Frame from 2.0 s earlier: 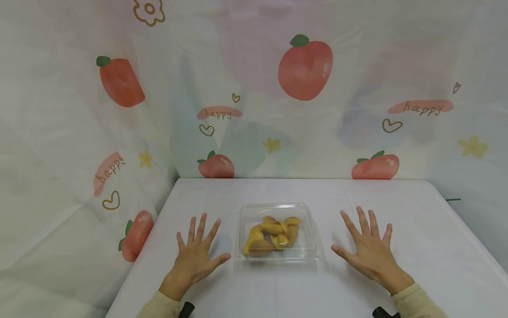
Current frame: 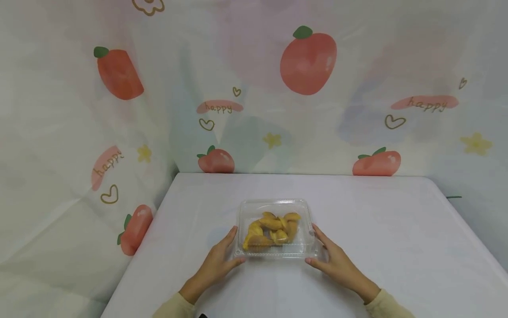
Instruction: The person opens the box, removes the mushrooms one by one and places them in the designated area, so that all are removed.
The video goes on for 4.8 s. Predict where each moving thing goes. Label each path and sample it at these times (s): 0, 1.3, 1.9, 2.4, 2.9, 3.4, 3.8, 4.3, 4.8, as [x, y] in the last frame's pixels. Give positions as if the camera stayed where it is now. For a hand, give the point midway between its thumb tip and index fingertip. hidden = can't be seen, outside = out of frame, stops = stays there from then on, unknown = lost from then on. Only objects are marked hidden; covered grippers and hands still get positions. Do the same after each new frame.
left hand: [250, 242] [250, 236] [250, 238] [248, 237] [248, 237] [249, 238] [248, 236] [247, 232] [245, 222]
right hand: [317, 240] [316, 238] [316, 240] [315, 240] [316, 239] [316, 238] [319, 237] [319, 233] [323, 225]

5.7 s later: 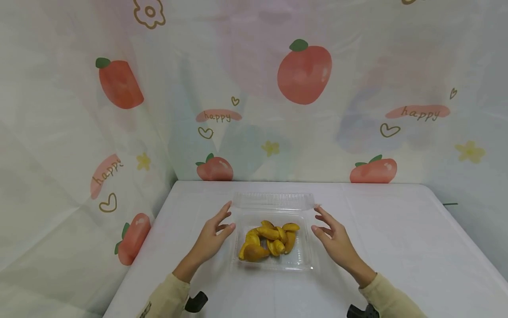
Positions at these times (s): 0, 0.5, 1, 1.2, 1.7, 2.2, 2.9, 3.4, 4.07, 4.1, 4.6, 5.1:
left hand: [243, 212] [245, 204] [246, 195] [247, 193] [249, 188] [249, 187] [251, 194] [251, 195] [248, 201] [248, 201] [251, 214] [251, 228]
right hand: [321, 215] [318, 205] [317, 199] [316, 198] [313, 196] [310, 196] [308, 199] [309, 200] [313, 201] [313, 201] [315, 205] [312, 216]

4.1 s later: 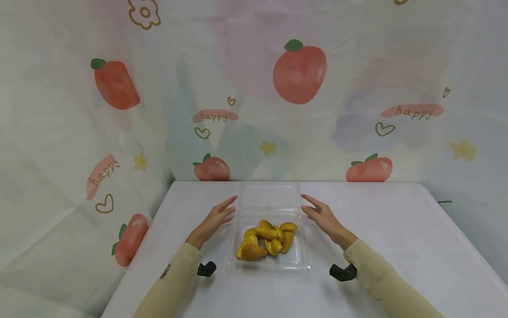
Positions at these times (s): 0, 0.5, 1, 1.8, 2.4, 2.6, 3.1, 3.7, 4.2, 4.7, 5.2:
left hand: [245, 201] [248, 214] [248, 227] [245, 235] stops
right hand: [309, 200] [312, 204] [308, 215] [305, 219] [304, 219] [303, 218] [298, 217] [294, 214] [293, 215] [289, 221] [285, 224]

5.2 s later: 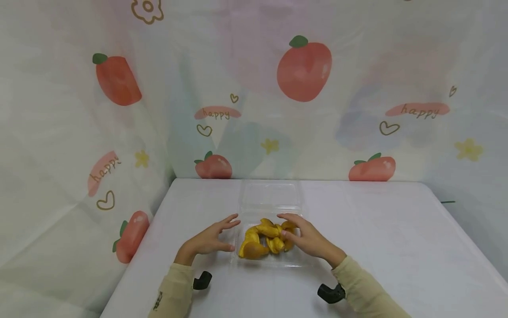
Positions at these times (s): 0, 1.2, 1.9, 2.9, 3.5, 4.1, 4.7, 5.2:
yellow mushroom with brown cap: [271, 231] [270, 230] [272, 230] [279, 219] [299, 209] [302, 213] [308, 210] [317, 210]
right hand: [288, 223] [286, 229] [286, 229] [293, 217] [301, 205] [311, 208] [316, 202] [328, 202]

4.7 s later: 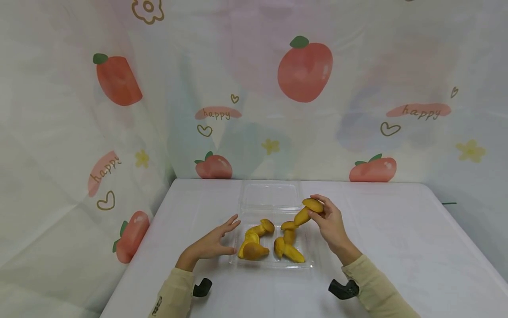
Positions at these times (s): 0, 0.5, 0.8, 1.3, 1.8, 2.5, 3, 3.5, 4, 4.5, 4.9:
yellow mushroom with brown cap: [308, 211] [317, 212] [326, 211] [331, 214] [330, 221] stops
right hand: [317, 203] [329, 203] [334, 202] [339, 207] [337, 215] [334, 215] [335, 215] [340, 216] [335, 215] [320, 218] [305, 228]

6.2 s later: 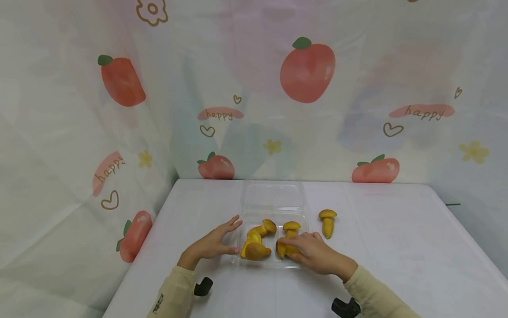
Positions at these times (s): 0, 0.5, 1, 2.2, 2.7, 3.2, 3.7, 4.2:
yellow mushroom with brown cap: [289, 250] [290, 251] [289, 248] [303, 227] [316, 224] [327, 220] [336, 218] [346, 217]
right hand: [293, 247] [297, 248] [296, 244] [314, 223] [326, 219] [337, 216] [347, 214] [356, 214]

